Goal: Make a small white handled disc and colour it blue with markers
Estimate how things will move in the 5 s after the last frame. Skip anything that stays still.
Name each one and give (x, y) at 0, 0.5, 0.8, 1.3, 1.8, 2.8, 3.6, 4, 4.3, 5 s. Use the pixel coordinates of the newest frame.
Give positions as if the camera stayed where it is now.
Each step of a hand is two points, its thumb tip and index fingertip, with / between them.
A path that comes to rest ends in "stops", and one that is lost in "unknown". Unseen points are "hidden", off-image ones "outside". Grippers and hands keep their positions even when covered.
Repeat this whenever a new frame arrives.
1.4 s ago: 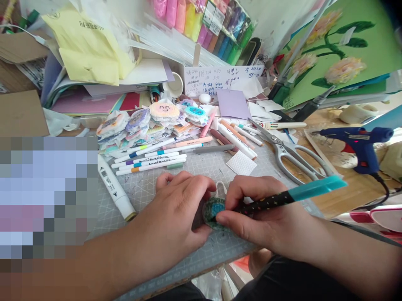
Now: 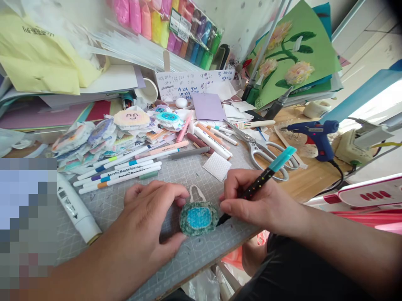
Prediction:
black patterned dual-tip marker: (258, 185) (257, 185) (256, 186) (257, 176) (257, 175) (255, 178) (254, 175) (248, 173) (257, 168) hidden
teal marker cap: (283, 159) (283, 161) (281, 162) (284, 154) (284, 153) (284, 159) (285, 155) (271, 147) (285, 138) hidden
left hand: (179, 225)/(186, 206) (179, 224)/(186, 206) (179, 224)/(186, 206) (179, 224)/(186, 205) (180, 228)/(191, 202) (178, 231)/(190, 209) (179, 230)/(191, 209) (179, 231)/(190, 210) (176, 231)/(189, 209) (4, 297)/(42, 276)
right hand: (219, 206)/(236, 205) (221, 208)/(236, 205) (220, 207)/(235, 204) (221, 190)/(235, 194) (221, 186)/(234, 191) (220, 195)/(235, 198) (214, 190)/(231, 194) (211, 189)/(227, 192) (221, 180)/(239, 187) unknown

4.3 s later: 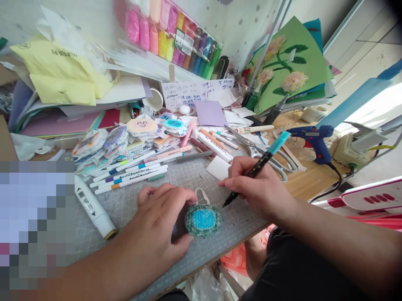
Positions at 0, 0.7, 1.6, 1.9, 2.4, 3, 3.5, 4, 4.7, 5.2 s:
black patterned dual-tip marker: (256, 170) hidden hidden outside (327, 167) (244, 168) (231, 181) (174, 168) (181, 207) (236, 214)
green marker cap: (156, 177) hidden hidden hidden (188, 186) (184, 188) (178, 198) (157, 195) (211, 217) (289, 208)
teal marker cap: (279, 143) hidden hidden hidden hidden (302, 147) (281, 165) (202, 133) hidden hidden
left hand: (183, 228)/(195, 208) (51, 273)/(75, 260) (123, 239)/(137, 229) (163, 185)/(160, 175) (190, 183)/(193, 183) (190, 188)/(189, 188) (191, 200)/(188, 203) (173, 192)/(166, 193) (161, 196)/(178, 192) (202, 210)/(204, 206)
right hand: (224, 181)/(240, 187) outside outside (389, 201)/(344, 189) (292, 164)/(287, 167) (238, 168)/(241, 171) (214, 178)/(228, 186) (224, 180)/(224, 150) (227, 184)/(214, 187) (227, 230)/(208, 191)

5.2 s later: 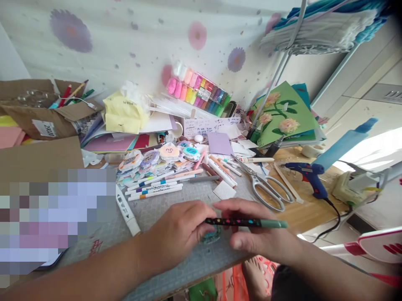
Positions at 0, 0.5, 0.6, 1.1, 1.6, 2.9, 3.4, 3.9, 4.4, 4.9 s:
black patterned dual-tip marker: (236, 222) (245, 211) (246, 213) (270, 185) (250, 195) (184, 174) (200, 183) stops
green marker cap: (274, 224) (278, 204) (279, 205) (301, 176) (278, 184) hidden (209, 172) stops
teal marker cap: hidden (206, 220) (207, 222) (194, 197) (201, 209) (171, 183) (176, 190) hidden hidden hidden
grey fineliner pen: (204, 179) (204, 179) (204, 179) (204, 179) (204, 179) (220, 175) (231, 203) (280, 176) (248, 212) (240, 220)
left hand: (211, 220)/(212, 218) (217, 228)/(203, 231) (216, 227)/(203, 230) (200, 200)/(200, 202) (206, 213)/(207, 215) (184, 181)/(181, 166) (208, 210)/(206, 210) (200, 200)/(190, 220) (202, 244)/(203, 217) (199, 241)/(200, 226)
right hand: (229, 235)/(217, 205) (220, 218)/(220, 221) (222, 214)/(223, 219) (251, 182)/(253, 190) (224, 195)/(230, 200) (227, 181)/(225, 180) (237, 210)/(237, 201) (258, 180)/(265, 187) (222, 209)/(229, 214) (213, 217)/(223, 224)

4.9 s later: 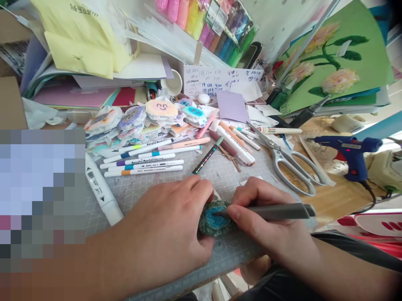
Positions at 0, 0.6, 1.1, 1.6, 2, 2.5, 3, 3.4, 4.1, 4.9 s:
grey fineliner pen: (269, 212) (266, 210) (279, 199) (272, 208) (272, 204) (273, 212) (273, 209) (292, 192) (272, 206) hidden
left hand: (205, 233)/(206, 213) (205, 229)/(207, 212) (204, 229)/(206, 213) (204, 228)/(207, 212) (202, 225)/(206, 209) (204, 229)/(206, 212) (203, 228)/(206, 212) (202, 230)/(206, 209) (205, 231)/(207, 209) (208, 183)/(213, 163)
right hand: (228, 207)/(244, 218) (228, 206)/(246, 218) (240, 194)/(255, 207) (236, 203)/(255, 217) (238, 199)/(256, 213) (235, 211)/(256, 222) (239, 207)/(256, 221) (255, 184)/(267, 198) (238, 202)/(256, 218) unknown

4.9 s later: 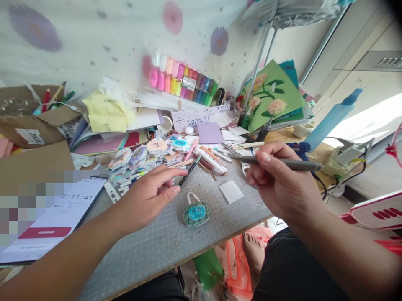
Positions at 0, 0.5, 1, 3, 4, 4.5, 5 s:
blue and green disc with white handle: (197, 213) (197, 213) (197, 213) (197, 213) (188, 209) (183, 209) (182, 208)
grey fineliner pen: (278, 163) hidden hidden (211, 153) stops
left hand: (180, 185)/(188, 175) outside/(201, 296) unknown

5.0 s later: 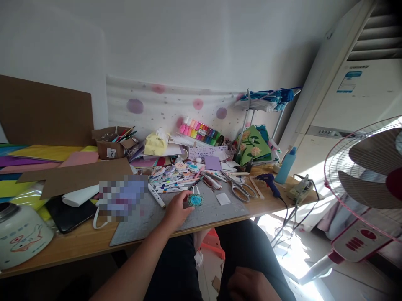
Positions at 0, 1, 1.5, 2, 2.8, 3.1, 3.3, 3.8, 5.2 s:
blue and green disc with white handle: (195, 200) (194, 182) (195, 183) (193, 188) (196, 205) stops
small white textured paper square: (223, 199) (223, 199) (223, 199) (223, 199) (223, 198) (216, 190) (194, 178) (193, 181) (193, 183)
left hand: (193, 200)/(192, 194) (189, 190)/(191, 179) (190, 194)/(192, 179) (190, 193)/(198, 184) (200, 216)/(199, 201) (198, 190)/(198, 189) (188, 174)/(195, 181) (191, 180)/(188, 189) (191, 181)/(189, 186)
right hand: (235, 290)/(229, 300) (196, 172)/(195, 168) (197, 172)/(196, 169) (195, 176)/(193, 172) (235, 204)/(219, 197) (220, 193)/(213, 186) (200, 182)/(192, 172) (195, 175)/(194, 168) (194, 177)/(194, 173)

